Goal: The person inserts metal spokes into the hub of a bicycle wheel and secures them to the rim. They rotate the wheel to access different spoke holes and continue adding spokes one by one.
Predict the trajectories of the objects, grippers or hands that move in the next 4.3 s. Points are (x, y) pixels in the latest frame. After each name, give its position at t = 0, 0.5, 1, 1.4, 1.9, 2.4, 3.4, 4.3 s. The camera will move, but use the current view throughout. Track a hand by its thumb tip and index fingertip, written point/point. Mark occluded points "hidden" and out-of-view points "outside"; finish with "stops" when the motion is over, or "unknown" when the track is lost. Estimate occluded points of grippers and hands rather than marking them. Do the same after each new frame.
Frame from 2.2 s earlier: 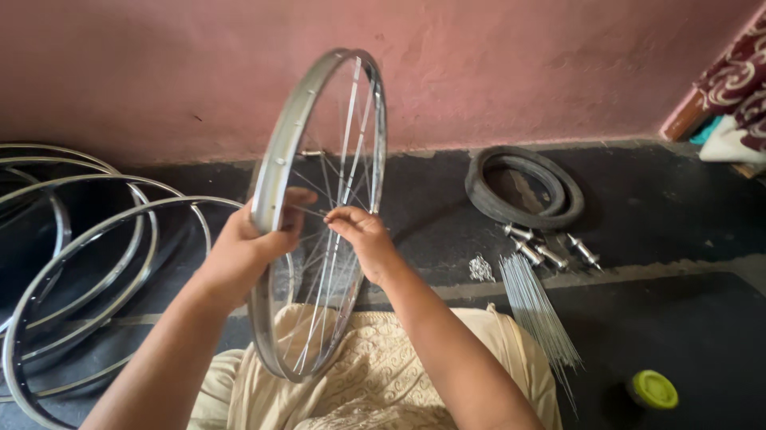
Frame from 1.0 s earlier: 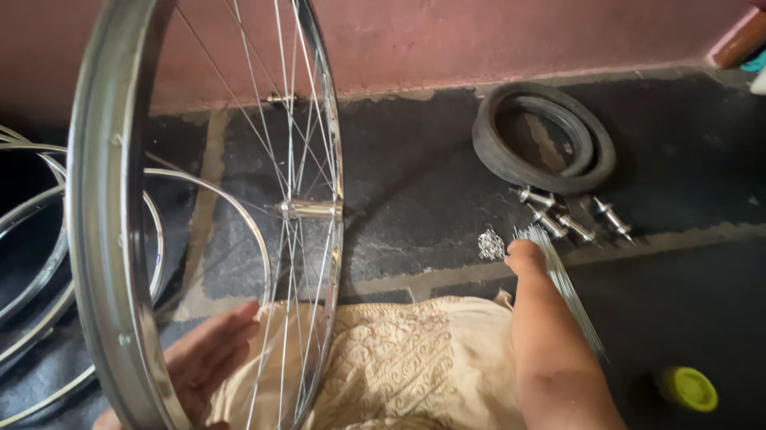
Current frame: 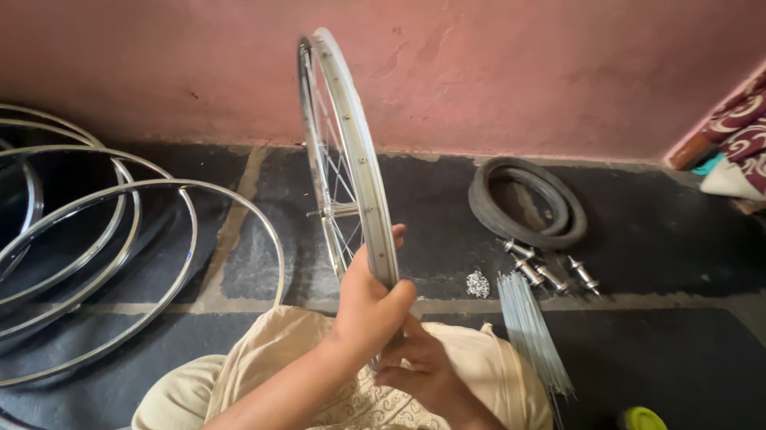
spoked silver bicycle wheel: (347, 209) (364, 222) (356, 221) (355, 221) (360, 224) (352, 224) stops
small silver spoke nipple: hidden (385, 392) (379, 410) (383, 395) (369, 411) (387, 417) (404, 288) hidden
left hand: (399, 280)/(395, 229) (394, 294)/(415, 274) (415, 277)/(419, 283) (403, 286)/(403, 289) (400, 297)/(402, 297) (396, 298)/(400, 295) (401, 290)/(407, 284) (396, 285)/(406, 287)
right hand: (378, 383)/(383, 370) (386, 406)/(390, 391) (385, 417)/(384, 408) (391, 407)/(395, 395) (385, 421)/(380, 406) (400, 428)/(402, 414) (407, 294)/(410, 280) (408, 297)/(407, 286)

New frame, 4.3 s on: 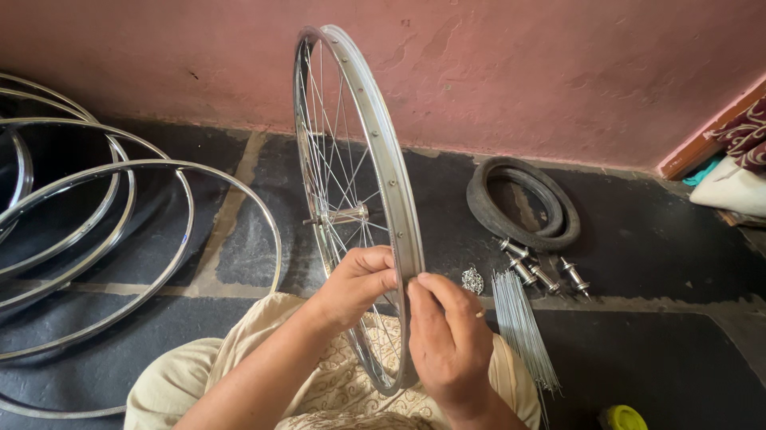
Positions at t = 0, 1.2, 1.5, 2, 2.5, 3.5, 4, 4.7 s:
spoked silver bicycle wheel: (356, 213) (350, 213) (352, 213) (353, 213) (352, 212) (356, 210) (355, 210) (337, 204)
left hand: (400, 276)/(409, 280) (388, 280)/(401, 273) (395, 279)/(409, 277) (394, 284)/(408, 282) (394, 282)/(406, 291) (388, 293)/(396, 289) (386, 296)/(399, 293) (279, 144)/(260, 100)
right hand: (415, 288)/(416, 277) (407, 308)/(403, 284) (410, 312)/(403, 289) (395, 345)/(444, 300) (380, 349)/(425, 302) (372, 355)/(420, 310) (373, 356)/(416, 311) (322, 379)/(370, 310)

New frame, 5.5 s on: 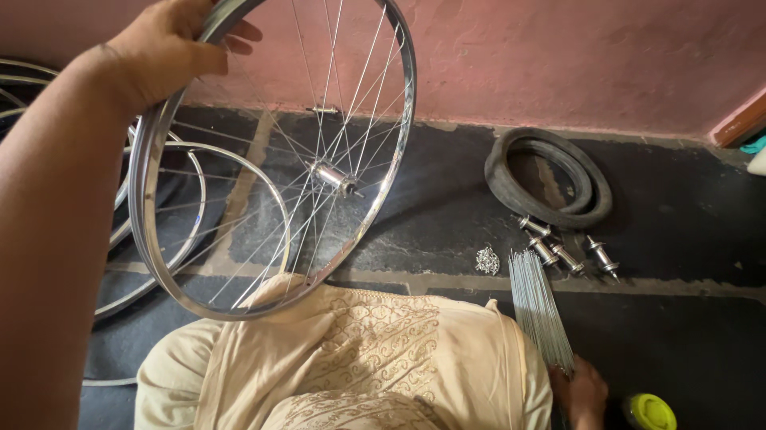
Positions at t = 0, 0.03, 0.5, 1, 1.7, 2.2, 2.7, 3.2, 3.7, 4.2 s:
spoked silver bicycle wheel: (305, 161) (306, 160) (316, 158) (364, 153) (335, 134) (334, 139) (373, 147) (380, 145) (370, 142) (368, 143)
thin metal spoke: hidden hidden hidden (579, 357) (456, 253) (388, 241) (414, 245) (416, 219) (412, 221) (416, 216)
left hand: (224, 68)/(251, 21) (223, 68)/(251, 24) (288, 47)/(268, 41) (437, 77)/(401, 47) (450, 54)/(415, 20) (443, 71)/(404, 42) (460, 41)/(423, 9) (467, 41)/(442, 11) (457, 35)/(432, 3) (458, 34)/(436, 0)
right hand: (549, 357)/(571, 347) (547, 360)/(568, 349) (550, 368)/(556, 367) (615, 379)/(618, 376) (489, 390)/(495, 373) (408, 329)/(427, 320) (437, 326)/(451, 319) (436, 282)/(439, 273) (446, 277)/(444, 266) (451, 283)/(452, 274)

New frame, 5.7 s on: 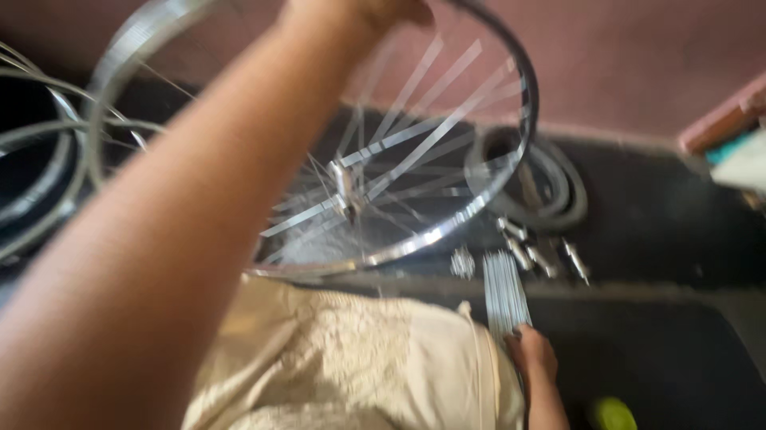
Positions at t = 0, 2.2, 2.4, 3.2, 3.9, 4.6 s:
thin metal spoke: hidden (371, 308) (350, 318) (351, 299) (344, 279) (342, 276)
right hand: (500, 328)/(509, 324) (394, 387)/(396, 391) (371, 385)/(374, 387) (365, 349)/(365, 353) (359, 309)/(356, 316) (357, 304)/(354, 310)

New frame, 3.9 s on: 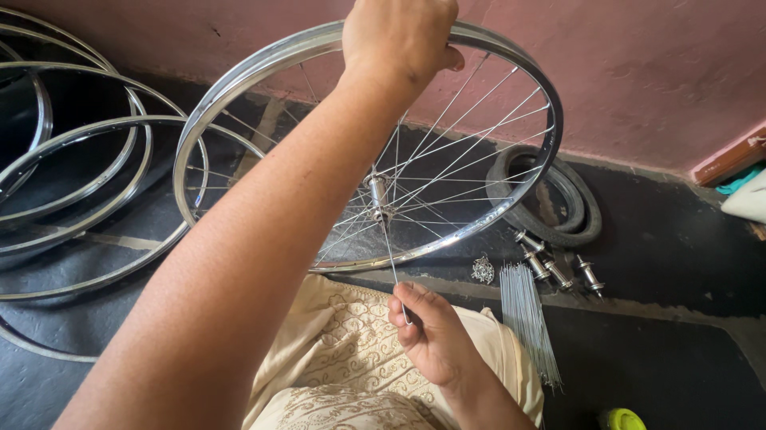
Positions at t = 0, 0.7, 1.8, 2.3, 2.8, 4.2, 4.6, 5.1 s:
thin metal spoke: hidden hidden hidden hidden (552, 315) (404, 259) stops
right hand: (404, 287)/(401, 294) (404, 283)/(400, 288) (501, 302)/(504, 291) (527, 382)/(532, 380) (531, 368)/(527, 362) (420, 303)/(414, 306) stops

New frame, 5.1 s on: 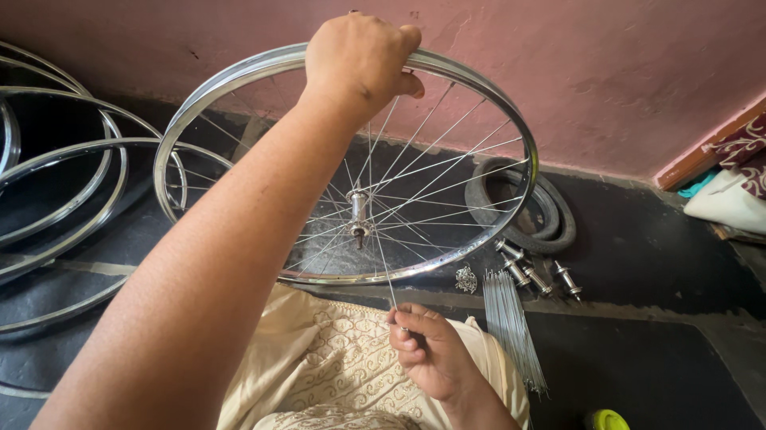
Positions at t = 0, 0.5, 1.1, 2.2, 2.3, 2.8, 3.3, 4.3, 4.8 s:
spoked silver bicycle wheel: (351, 179) (350, 182) (352, 180) (356, 181) (357, 181) (360, 184) (366, 187) (359, 176) hidden
thin metal spoke: (387, 270) (382, 264) (380, 264) (414, 315) (402, 312) (377, 290) (375, 285) hidden hidden
left hand: (421, 94)/(398, 57) (417, 93)/(394, 60) (416, 94)/(391, 60) (428, 95)/(413, 58) (432, 95)/(418, 58) (445, 95)/(433, 60) (453, 101)/(441, 68) (446, 82)/(431, 54) unknown
right hand: (403, 315)/(396, 319) (394, 322)/(389, 323) (387, 324)/(385, 326) (447, 422)/(442, 415) (438, 415)/(433, 410) (388, 347)/(383, 347) (382, 341)/(377, 340) (500, 352)/(507, 348) (518, 368)/(522, 366)

